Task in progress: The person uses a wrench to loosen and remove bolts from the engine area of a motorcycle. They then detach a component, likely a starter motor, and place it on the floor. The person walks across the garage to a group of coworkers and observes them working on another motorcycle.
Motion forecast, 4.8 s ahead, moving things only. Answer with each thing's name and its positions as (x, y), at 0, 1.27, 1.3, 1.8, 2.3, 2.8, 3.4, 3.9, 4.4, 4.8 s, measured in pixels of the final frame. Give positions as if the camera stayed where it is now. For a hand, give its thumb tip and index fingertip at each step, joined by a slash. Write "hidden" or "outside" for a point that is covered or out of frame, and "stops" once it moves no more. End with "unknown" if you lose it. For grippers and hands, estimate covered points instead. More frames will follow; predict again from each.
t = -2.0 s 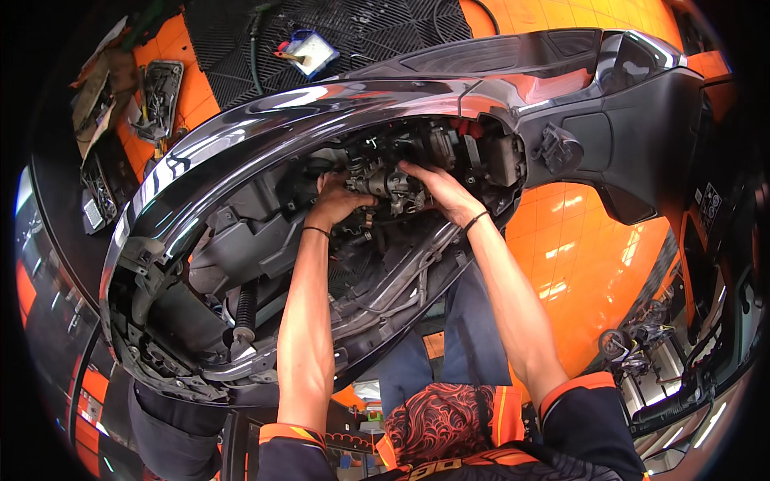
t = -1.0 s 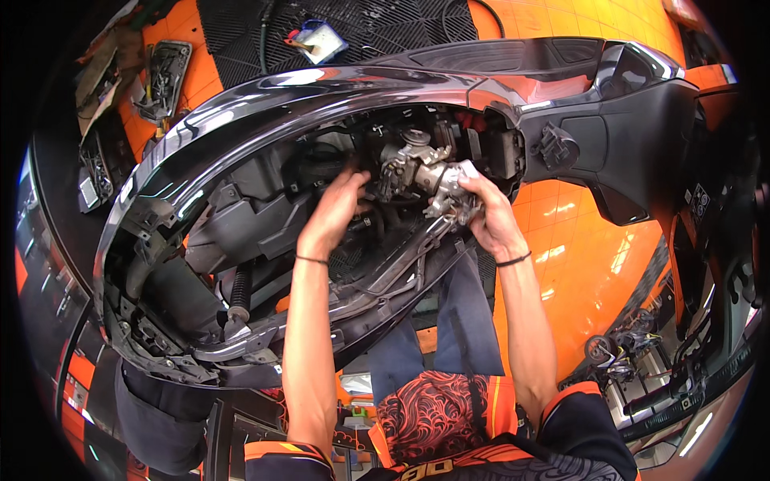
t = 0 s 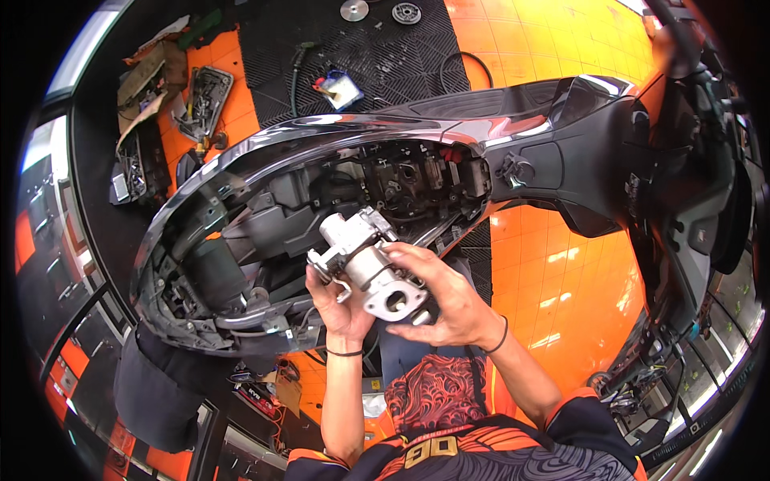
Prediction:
silver metal engine component (throttle body with intake): (368, 267) (380, 355) (381, 354) (435, 373) (348, 401) (356, 383) (388, 300) (377, 283) (380, 289) (380, 289)
left hand: (300, 271)/(343, 238) (410, 421)/(320, 365) (411, 422)/(326, 364) (443, 404)/(423, 397) (379, 395)/(328, 408) (379, 386)/(345, 391) (393, 297)/(387, 296) (389, 278)/(383, 274) (403, 370)/(403, 368) (463, 398)/(465, 393)
right hand: (397, 326)/(397, 251) (425, 348)/(406, 296) (428, 348)/(413, 293) (475, 332)/(443, 308) (344, 405)/(343, 393) (344, 396)/(323, 379) (301, 323)/(281, 315) (289, 325)/(269, 310) (292, 287)/(273, 270) (356, 378)/(342, 370)

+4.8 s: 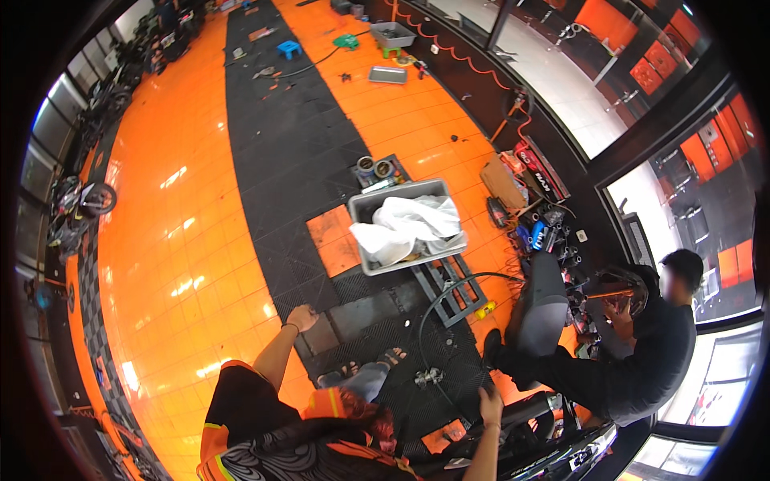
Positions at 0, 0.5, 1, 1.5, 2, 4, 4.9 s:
left hand: (313, 321)/(309, 319) (271, 326)/(269, 326) (241, 273)/(242, 275) (240, 212)/(239, 218) (285, 189)/(285, 196) (263, 177)/(261, 181) (215, 204)/(213, 208)
right hand: (481, 394)/(489, 388) (398, 408)/(403, 409) (356, 298)/(364, 301) (346, 188)/(348, 195) (367, 196)/(376, 208) (345, 197)/(349, 203) (288, 254)/(299, 265)

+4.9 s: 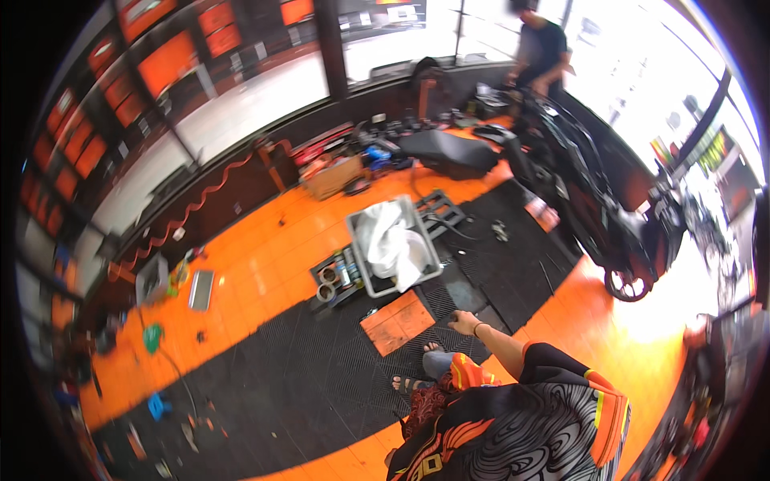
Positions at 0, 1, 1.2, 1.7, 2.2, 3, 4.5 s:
left hand: (392, 444)/(397, 445) (476, 352)/(471, 355) (515, 332)/(509, 336) (577, 306)/(571, 309) (606, 309)/(600, 308) (640, 314)/(633, 316) (644, 387)/(643, 389)
right hand: (450, 325)/(455, 317) (561, 385)/(560, 386) (576, 403)/(572, 406) (569, 415)/(564, 416) (583, 402)/(578, 403) (690, 326)/(688, 327) (644, 320)/(641, 321)

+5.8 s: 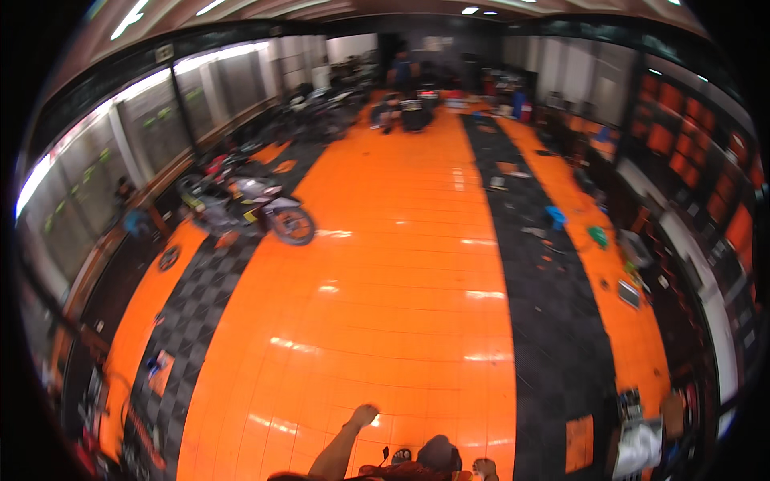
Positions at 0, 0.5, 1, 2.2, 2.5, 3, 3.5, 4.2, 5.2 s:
left hand: (370, 414)/(366, 411) (382, 358)/(378, 368) (381, 246)/(380, 248) (408, 156)/(407, 158) (424, 132)/(423, 135) (421, 138)/(421, 141) (436, 117)/(435, 120) (435, 119)/(435, 120) (441, 109)/(441, 111)
right hand: (463, 456)/(463, 456) (494, 323)/(494, 324) (468, 237)/(468, 241) (454, 170)/(455, 175) (449, 156)/(449, 161) (466, 133)/(466, 134) (464, 131)/(464, 133) (469, 113)/(469, 114) (458, 103)/(458, 103)

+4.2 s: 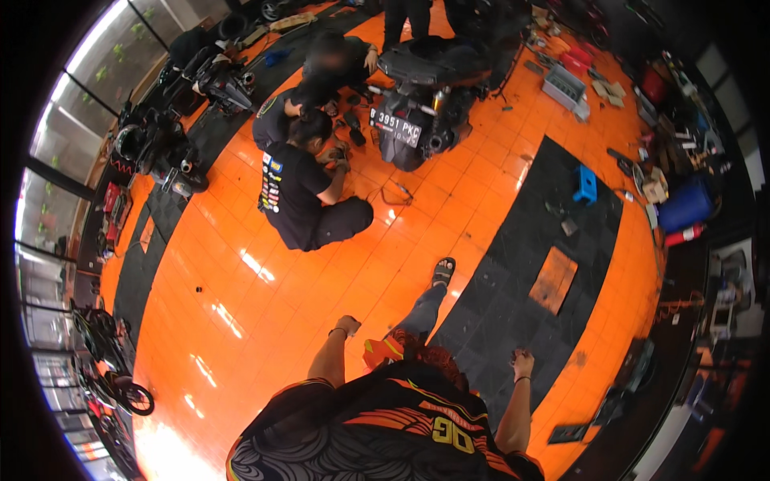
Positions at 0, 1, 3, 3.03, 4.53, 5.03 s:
left hand: (354, 324)/(348, 327) (461, 224)/(458, 228) (397, 222)/(398, 225) (399, 223)/(401, 226) (401, 236)/(402, 240) (405, 232)/(405, 237)
right hand: (511, 350)/(509, 349) (575, 174)/(574, 174) (431, 84)/(436, 57) stops

